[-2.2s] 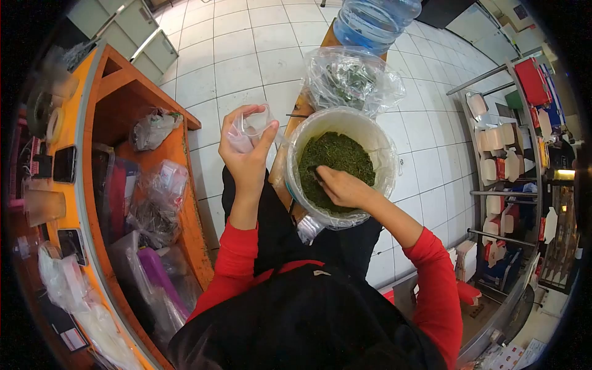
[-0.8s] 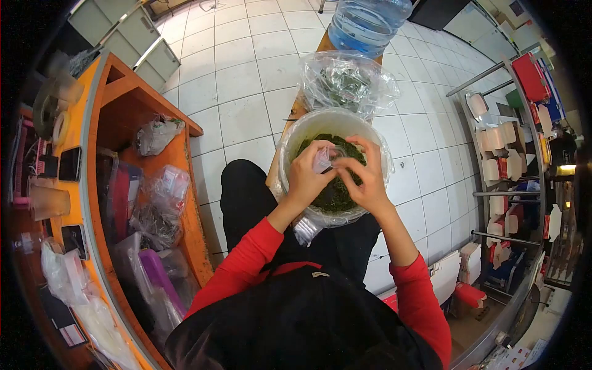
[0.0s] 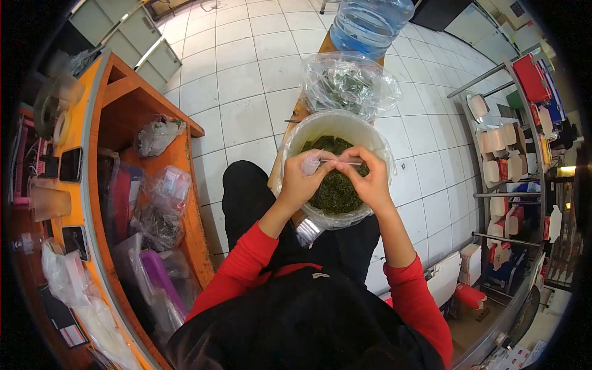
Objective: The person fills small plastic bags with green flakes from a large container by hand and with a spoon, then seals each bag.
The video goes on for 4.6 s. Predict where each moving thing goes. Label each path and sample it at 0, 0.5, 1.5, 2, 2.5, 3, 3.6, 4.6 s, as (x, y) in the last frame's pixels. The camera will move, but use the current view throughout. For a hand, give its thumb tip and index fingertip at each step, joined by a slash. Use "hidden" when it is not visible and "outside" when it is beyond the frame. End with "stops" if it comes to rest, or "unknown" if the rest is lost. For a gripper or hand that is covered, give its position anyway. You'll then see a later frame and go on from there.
small clear plastic bag: hidden hidden (329, 164) (336, 151) (321, 159) (316, 151) (338, 152) (330, 158)
bunch of empty small plastic bags: (310, 165) (305, 156) (301, 154) (319, 166) (262, 149) (272, 153) (316, 166) (300, 153)
left hand: (334, 160)/(334, 158) (316, 146)/(321, 138) (324, 149)/(319, 149) (342, 168)/(339, 168) (280, 134)/(280, 148) (295, 145)/(290, 141) (339, 169)/(329, 158) (316, 159)/(316, 150)
right hand: (342, 164)/(346, 161) (384, 113)/(399, 90) (341, 165)/(343, 163) (342, 176)/(347, 176) (328, 164)/(335, 157) (328, 158)/(332, 155) (335, 170)/(343, 170) (345, 165)/(354, 173)

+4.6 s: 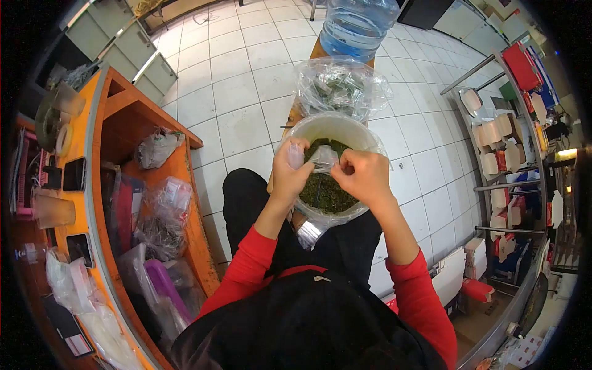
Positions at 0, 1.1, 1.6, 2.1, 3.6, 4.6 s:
small clear plastic bag: (324, 157) (261, 144) (321, 152) (325, 155) (335, 156) (334, 159)
bunch of empty small plastic bags: (295, 154) (251, 150) (312, 161) (313, 161) (294, 155) (312, 155)
long dark spoon: (319, 189) (315, 177) (377, 137) (364, 166) (311, 178) (311, 178)
left hand: (310, 160)/(310, 151) (278, 140)/(266, 129) (329, 164)/(319, 150) (333, 165)/(322, 149) (314, 151)/(313, 144) (325, 151)/(327, 155)
right hand: (338, 162)/(347, 169) (317, 185)/(315, 184) (371, 137)/(365, 140) (361, 163)/(356, 154) (360, 146)/(345, 139) (341, 160)/(341, 160)

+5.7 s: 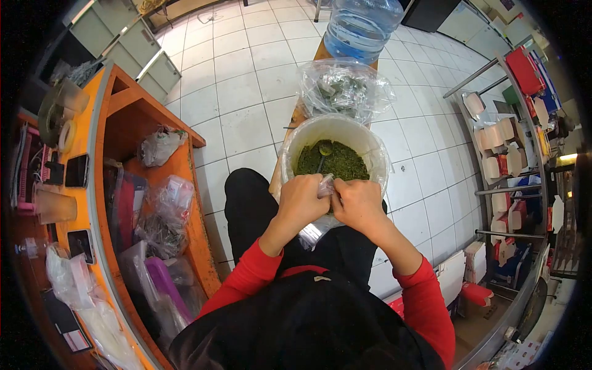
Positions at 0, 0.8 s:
small clear plastic bag: (327, 186) (324, 157)
bunch of empty small plastic bags: (322, 190) (299, 168)
left hand: (321, 190)/(314, 189) (320, 167)/(314, 144)
right hand: (337, 188)/(345, 190) (332, 153)/(336, 164)

